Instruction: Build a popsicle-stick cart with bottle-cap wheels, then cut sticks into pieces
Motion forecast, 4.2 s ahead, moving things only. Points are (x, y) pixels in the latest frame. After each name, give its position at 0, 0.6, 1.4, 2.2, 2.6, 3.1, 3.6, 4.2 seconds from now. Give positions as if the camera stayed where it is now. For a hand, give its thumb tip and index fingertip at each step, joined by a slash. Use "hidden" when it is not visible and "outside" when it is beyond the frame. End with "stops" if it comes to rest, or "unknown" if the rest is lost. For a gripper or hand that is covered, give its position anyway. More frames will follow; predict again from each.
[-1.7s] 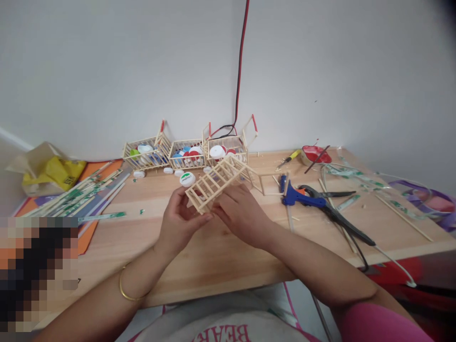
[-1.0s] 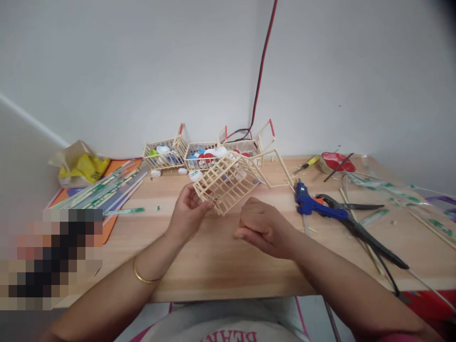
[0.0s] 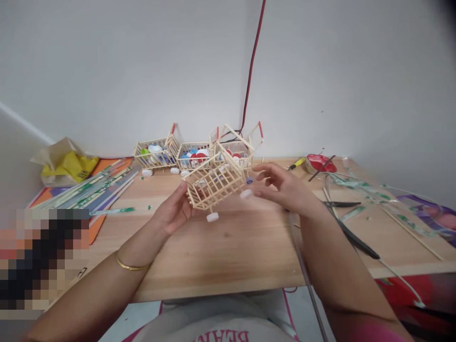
wooden stick cart with bottle-cap wheels: (217, 182) (225, 191) (223, 195) (218, 193) (214, 195) (212, 195) (210, 203) (212, 208)
left hand: (189, 181)/(202, 180) (193, 183)/(205, 193) (204, 219)/(199, 176) (199, 209)/(197, 172) (196, 196)/(191, 170) (193, 189)/(190, 183) (195, 190)/(197, 183) (194, 187)/(200, 185)
right hand: (253, 192)/(253, 174) (244, 204)/(233, 183) (243, 213)/(237, 191) (242, 216)/(236, 190) (245, 206)/(241, 201) (241, 205)/(237, 198) (235, 222)/(235, 222) (237, 189)/(230, 186)

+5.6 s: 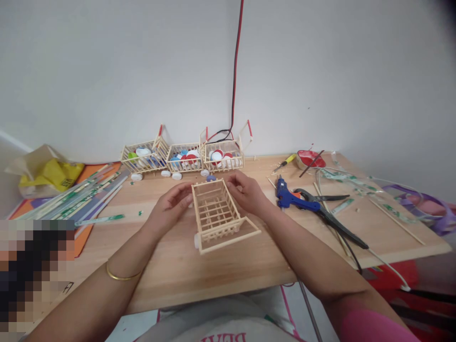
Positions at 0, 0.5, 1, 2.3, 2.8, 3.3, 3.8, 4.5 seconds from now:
wooden stick cart with bottle-cap wheels: (215, 211) (216, 213) (209, 205) (206, 211) (208, 208) (206, 203) stops
left hand: (194, 198)/(195, 186) (193, 205)/(199, 195) (183, 196)/(186, 190) (189, 222)/(190, 221) (197, 225)/(195, 211) (200, 231)/(191, 202) stops
right hand: (229, 183)/(230, 187) (237, 173)/(239, 179) (261, 199)/(245, 191) (237, 220)/(234, 213) (256, 203)/(250, 204) (249, 216)/(249, 217) stops

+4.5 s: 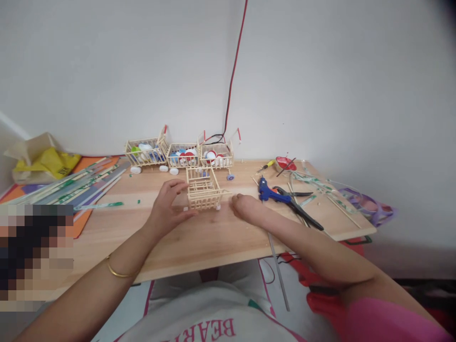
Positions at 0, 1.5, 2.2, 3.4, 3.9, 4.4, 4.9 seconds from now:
wooden stick cart with bottle-cap wheels: (203, 189) (204, 189) (203, 186) (205, 179) stops
chopsticks in green-printed wrapper: hidden hidden hidden hidden hidden (92, 181) (76, 131)
left hand: (197, 210)/(190, 185) (196, 203)/(196, 189) (200, 198)/(204, 193) (192, 191)/(195, 172) unknown
right hand: (236, 207)/(235, 207) (249, 203)/(249, 204) (223, 190)/(220, 190) (221, 195)/(220, 184) (234, 181)/(235, 173) (235, 177)/(234, 172) (236, 176)/(235, 173)

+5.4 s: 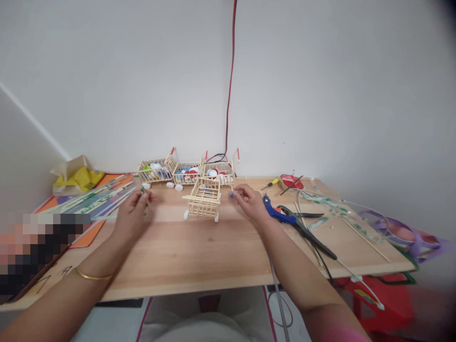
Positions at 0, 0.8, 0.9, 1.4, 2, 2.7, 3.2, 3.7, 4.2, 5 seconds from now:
wooden stick cart with bottle-cap wheels: (204, 199) (203, 202) (201, 205) (196, 205) (195, 204) (198, 200) stops
chopsticks in green-printed wrapper: (143, 193) (177, 205) (178, 207) (150, 196) (152, 185) (135, 205) stops
short wooden stick piece: hidden hidden hidden hidden hidden (244, 186) (245, 190) (241, 190) (237, 192) (224, 222)
left hand: (147, 190)/(150, 193) (188, 209)/(184, 210) (188, 214)/(185, 216) (152, 198)/(155, 200) (159, 187)/(158, 178) (198, 214)/(205, 208) (209, 218)/(209, 210) (208, 216)/(211, 211) (211, 213)/(212, 208) (225, 226)/(223, 238)
right hand: (234, 193)/(234, 191) (216, 215)/(216, 196) (217, 215)/(213, 199) (232, 197)/(228, 190) (250, 190)/(248, 191) (244, 185)/(240, 183) (244, 186)/(240, 185) (241, 188)/(237, 186) (239, 190)/(240, 191) (223, 224)/(225, 220)

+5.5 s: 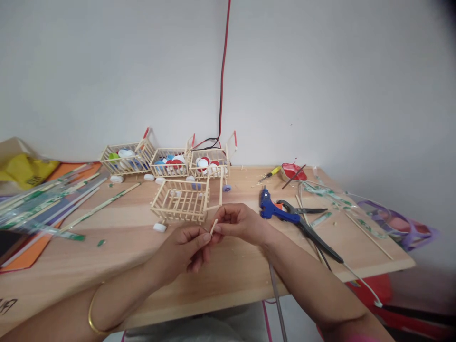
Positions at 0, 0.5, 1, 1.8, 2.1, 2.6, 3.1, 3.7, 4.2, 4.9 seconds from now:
short wooden stick piece: (213, 227) (214, 225) (215, 227) (228, 225) stops
thin dark paintbrush: (294, 176) (294, 176) (294, 176) (294, 176) (294, 176) (293, 177) (327, 163) (315, 164) (318, 161) (322, 161)
left hand: (214, 234)/(210, 246) (214, 235)/(211, 245) (214, 234)/(210, 244) (211, 250)/(200, 261) (201, 252)/(214, 252) (200, 248)/(207, 247) (201, 246)/(209, 242) (200, 245)/(208, 241) (200, 243)/(208, 240) (199, 246)/(206, 244)
right hand: (215, 231)/(215, 228) (216, 225)/(215, 225) (212, 226)/(214, 225) (244, 186)/(256, 199) (277, 170)/(272, 167) (289, 186)/(293, 169) (328, 158)/(317, 162) (319, 157)/(310, 165) (320, 153)/(313, 160) (323, 157)/(317, 162)

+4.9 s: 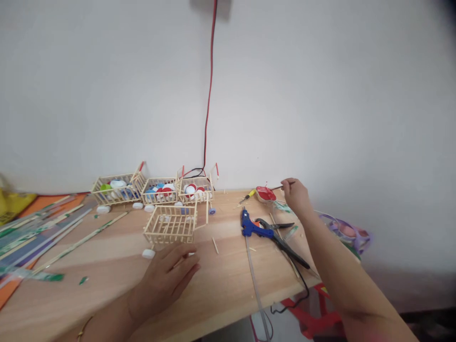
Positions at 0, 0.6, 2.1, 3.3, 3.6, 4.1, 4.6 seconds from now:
thin dark paintbrush: (283, 185) (266, 179) (246, 192) (244, 192) (245, 198) (243, 192) (247, 189)
left hand: (191, 265)/(198, 262) (186, 249)/(193, 242) (187, 235)/(195, 228) stops
right hand: (283, 182)/(281, 186) (293, 181)/(281, 188) (266, 199)/(257, 200) (268, 194)/(258, 199) (271, 197)/(260, 204) (268, 194)/(258, 198) (273, 189)/(264, 196)

